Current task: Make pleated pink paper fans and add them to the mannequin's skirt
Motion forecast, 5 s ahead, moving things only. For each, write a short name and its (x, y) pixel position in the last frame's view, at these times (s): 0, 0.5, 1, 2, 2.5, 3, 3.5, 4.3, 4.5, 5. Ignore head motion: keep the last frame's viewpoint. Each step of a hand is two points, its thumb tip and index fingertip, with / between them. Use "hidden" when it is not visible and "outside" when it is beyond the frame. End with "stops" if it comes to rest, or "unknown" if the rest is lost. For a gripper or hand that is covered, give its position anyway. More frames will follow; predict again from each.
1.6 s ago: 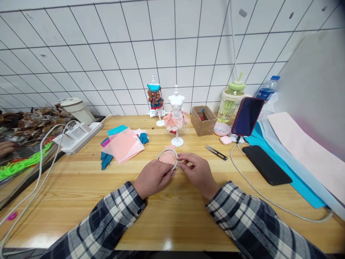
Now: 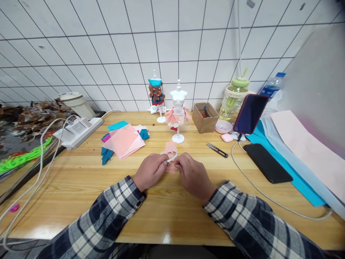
white tape roll: (170, 158) (156, 149) (153, 150) stops
short white tape strip: hidden (178, 163) (178, 166) (177, 166) (173, 166) (173, 164) (175, 163) (184, 157) (202, 128) (207, 116)
left hand: (165, 160)/(169, 162) (160, 151)/(158, 146) (177, 168)/(177, 171) (175, 169)/(178, 169) (173, 166)/(173, 169) (173, 166)/(177, 170) (175, 166)/(177, 173) (174, 169)/(178, 174) (173, 169)/(177, 174) (171, 167)/(175, 172)
right hand: (179, 164)/(177, 167) (182, 161)/(183, 165) (182, 162)/(181, 165) (180, 167)/(179, 168) (177, 167)/(173, 167) (178, 166)/(173, 166) (178, 167)/(176, 168) (190, 154)/(190, 155) (206, 128)/(206, 130) (212, 114)/(209, 114)

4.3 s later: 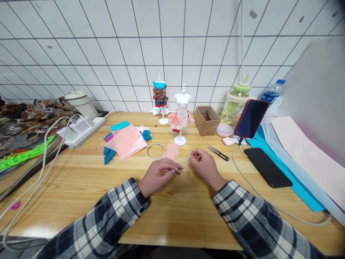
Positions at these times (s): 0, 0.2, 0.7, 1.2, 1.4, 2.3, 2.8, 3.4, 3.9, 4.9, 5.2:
white tape roll: (156, 151) (156, 151) (156, 151) (156, 151) (156, 151) (156, 151) (156, 151) (156, 151) (156, 151) (160, 145) (176, 156)
short white tape strip: (186, 159) (205, 131) (210, 119) hidden hidden hidden hidden hidden hidden hidden hidden
left hand: (177, 170)/(181, 176) (176, 170)/(180, 176) (174, 169)/(178, 174) (176, 169)/(178, 174) (176, 170)/(178, 177) (188, 173)/(187, 169) (200, 165)/(198, 160) (201, 166)/(200, 157) (200, 169)/(199, 165) (158, 152)/(158, 153) (174, 169)/(175, 167)
right hand: (192, 157)/(192, 158) (209, 132)/(208, 133) (214, 118)/(211, 118) (212, 131)/(214, 116) (191, 157)/(187, 147) (200, 151)/(196, 148) (201, 152)/(199, 152) (205, 152)/(199, 151) (206, 149)/(201, 148) (194, 154)/(190, 152) (178, 168)/(184, 155)

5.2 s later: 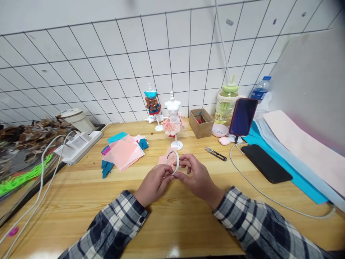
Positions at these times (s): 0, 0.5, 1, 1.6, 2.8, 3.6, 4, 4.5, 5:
white tape roll: (172, 162) (173, 162) (167, 167) (167, 167) (166, 163) (167, 162) (154, 156) (155, 161) (155, 161)
short white tape strip: hidden hidden hidden hidden hidden hidden (180, 167) (176, 172) (174, 162)
left hand: (171, 176)/(173, 174) (172, 177)/(180, 173) (174, 180)/(179, 169) (175, 179)/(179, 171) (171, 174)/(173, 172) (168, 168)/(171, 170) (155, 159)/(156, 156) (174, 172)/(175, 175) (171, 169)/(178, 169)
right hand: (175, 174)/(179, 160) (176, 175)/(180, 161) (179, 173)/(176, 168) (179, 174)/(176, 167) (185, 166)/(183, 168) (180, 169)/(178, 171) (185, 167)/(184, 170) (183, 170)/(182, 172) (184, 166)/(181, 164)

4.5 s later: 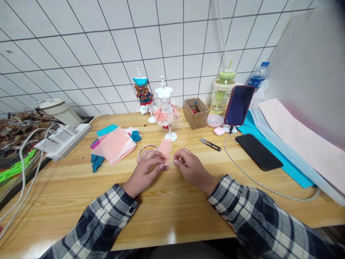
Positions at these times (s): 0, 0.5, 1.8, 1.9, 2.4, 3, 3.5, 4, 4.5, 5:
short white tape strip: (168, 164) (166, 154) (176, 161) (176, 160) (198, 103) (200, 109) hidden hidden hidden hidden
left hand: (165, 165)/(168, 167) (163, 161)/(170, 161) (169, 170)/(173, 173) (168, 171)/(173, 174) (166, 172)/(170, 176) (167, 171)/(170, 175) (167, 171)/(170, 175) (168, 169)/(172, 172) (169, 164)/(171, 156) (191, 163)/(189, 161)
right hand: (176, 162)/(175, 163) (177, 158)/(173, 156) (180, 157)/(179, 159) (181, 156)/(180, 157) (203, 104)/(202, 105) (202, 109)/(205, 110) (166, 175)/(161, 164) (171, 165)/(170, 166) (188, 152)/(187, 154) (195, 147)/(195, 150)

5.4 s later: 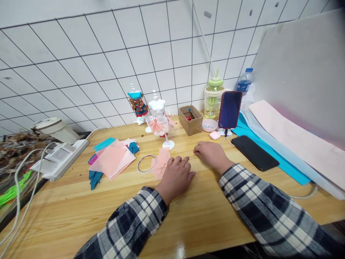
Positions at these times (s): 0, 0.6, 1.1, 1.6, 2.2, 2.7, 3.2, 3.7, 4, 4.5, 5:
white tape roll: (147, 163) (147, 163) (147, 163) (148, 164) (155, 155) (164, 173) (148, 162) stops
long pink paper strip: (163, 158) (163, 158) (163, 158) (161, 157) (172, 165) (183, 144) (174, 180) (173, 158) (174, 163) stops
small pink paper piece: (158, 173) (158, 173) (158, 173) (158, 173) (158, 173) (165, 174) (149, 162) stops
left hand: (194, 173)/(190, 170) (196, 175)/(191, 169) (183, 170)/(180, 171) (147, 172)/(146, 171) (152, 163)/(152, 163) (163, 182)/(163, 183) (152, 166)/(152, 160) (175, 181)/(176, 175) (173, 176)/(175, 172) (175, 180)/(173, 176) (172, 178)/(173, 180)
right hand: (197, 152)/(197, 154) (196, 152)/(197, 154) (196, 147)/(196, 148) (161, 169)/(163, 167) (174, 160)/(171, 160) (191, 139)/(189, 142) (174, 159)/(176, 163) (180, 157)/(174, 152) (178, 164)/(173, 163) (177, 175)/(178, 177) (179, 174)/(178, 177)

